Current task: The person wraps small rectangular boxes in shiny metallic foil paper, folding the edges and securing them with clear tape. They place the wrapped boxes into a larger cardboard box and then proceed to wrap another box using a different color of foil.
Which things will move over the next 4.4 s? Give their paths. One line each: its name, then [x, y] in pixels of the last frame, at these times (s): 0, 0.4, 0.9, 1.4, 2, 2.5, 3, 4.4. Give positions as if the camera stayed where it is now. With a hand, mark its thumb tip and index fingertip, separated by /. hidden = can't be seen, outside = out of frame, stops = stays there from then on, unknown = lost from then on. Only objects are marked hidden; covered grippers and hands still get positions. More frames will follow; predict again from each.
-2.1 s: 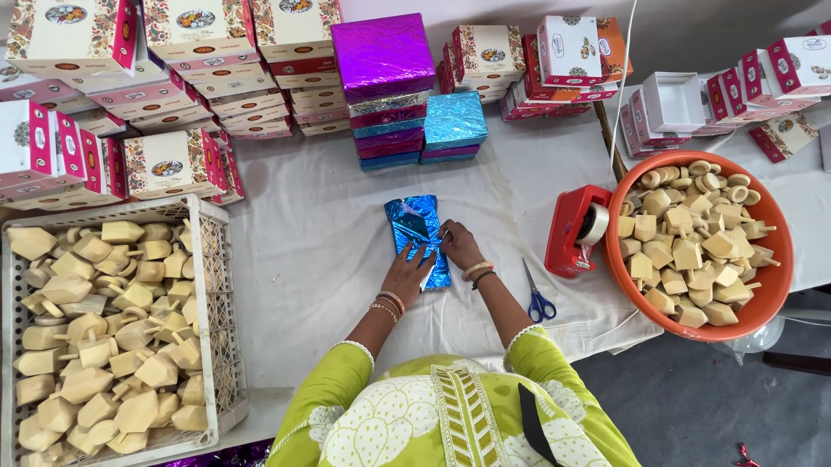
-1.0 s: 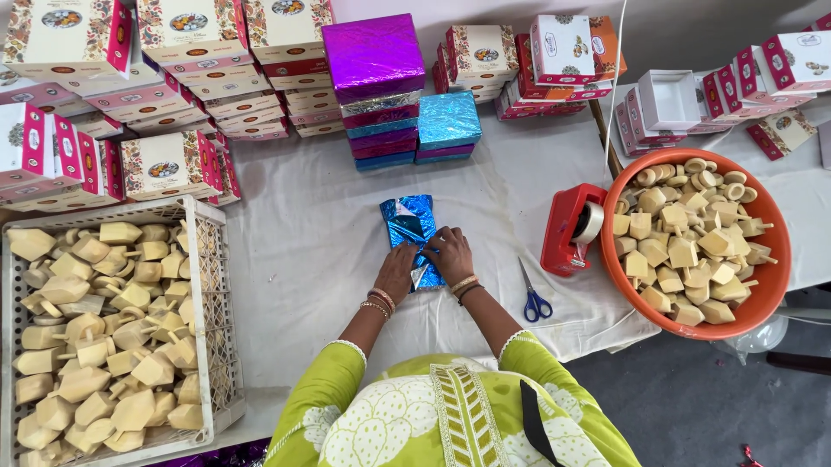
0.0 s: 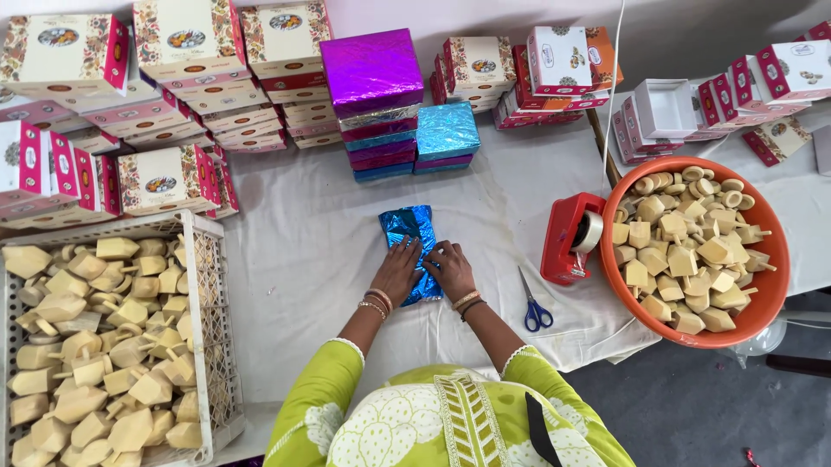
strip of clear tape: hidden hidden hidden hidden hidden [565, 268] [565, 271] [413, 251]
right hand: [424, 263]/[427, 259] [427, 256]/[427, 251] [442, 232]/[436, 217] [588, 281]/[593, 277] [576, 260]/[574, 261] [568, 276]/[579, 281] [566, 281]/[569, 280] [415, 249]/[417, 246]

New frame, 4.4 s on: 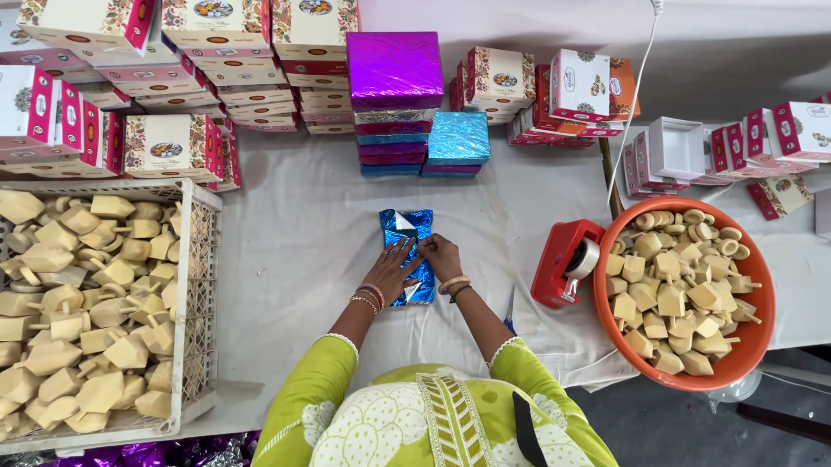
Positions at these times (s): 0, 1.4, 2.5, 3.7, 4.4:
left hand: [418, 279]/[424, 253] [405, 250]/[382, 229] [406, 238]/[406, 230] [405, 235]/[403, 224] [392, 233]/[393, 227]
right hand: [419, 247]/[422, 245] [416, 251]/[432, 230] [424, 242]/[429, 225] [436, 238]/[436, 229] [412, 249]/[405, 235]

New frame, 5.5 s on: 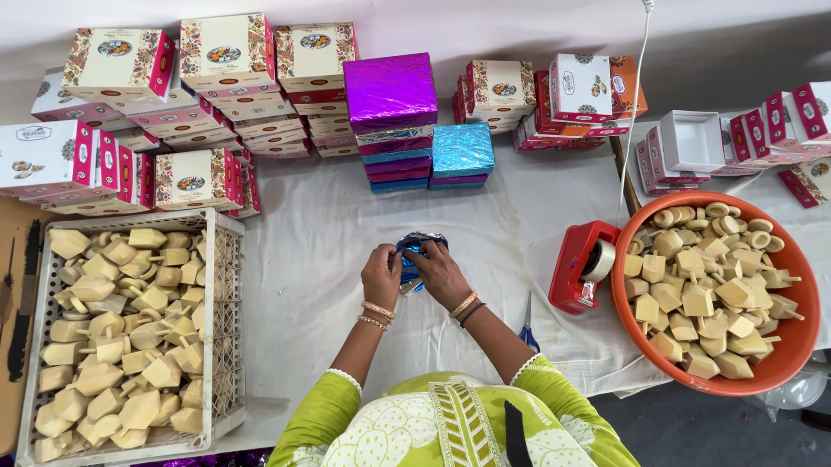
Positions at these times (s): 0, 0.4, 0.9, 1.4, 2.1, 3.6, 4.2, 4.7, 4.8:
left hand: [399, 253]/[393, 252] [397, 261]/[392, 260] [397, 268]/[399, 257] [391, 261]/[390, 254] [397, 266]/[399, 252] [398, 276]/[400, 259] [405, 273]/[407, 255] [416, 279]/[425, 253] [417, 279]/[427, 252]
right hand: [419, 267]/[405, 250] [417, 265]/[402, 248] [415, 263]/[407, 248] [421, 265]/[403, 254] [419, 257]/[407, 241] [417, 259]/[407, 243] [434, 259]/[432, 248] [437, 254]/[449, 239] [439, 253]/[448, 238]

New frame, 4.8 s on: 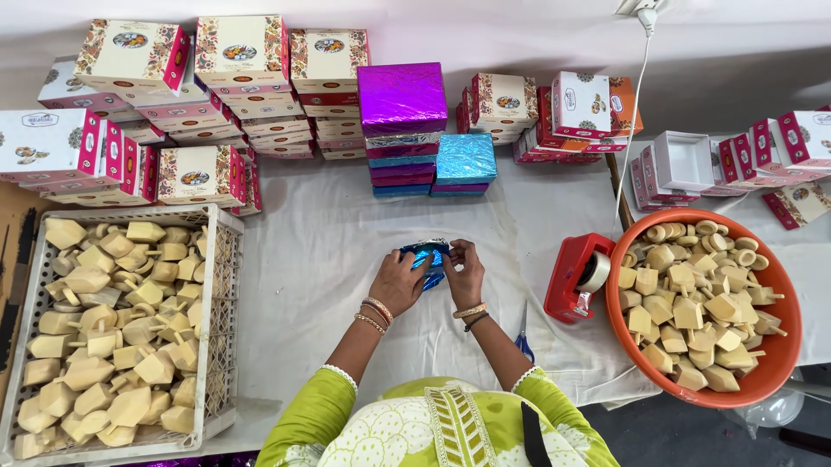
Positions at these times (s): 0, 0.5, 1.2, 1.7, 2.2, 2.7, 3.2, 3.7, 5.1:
right hand: [443, 256]/[452, 242] [440, 253]/[442, 242] [452, 237]/[450, 230] [441, 256]/[444, 244] [437, 259]/[438, 244] [443, 258]/[440, 238] [444, 242]/[436, 232] [432, 233]/[422, 236] [426, 238]/[425, 223]

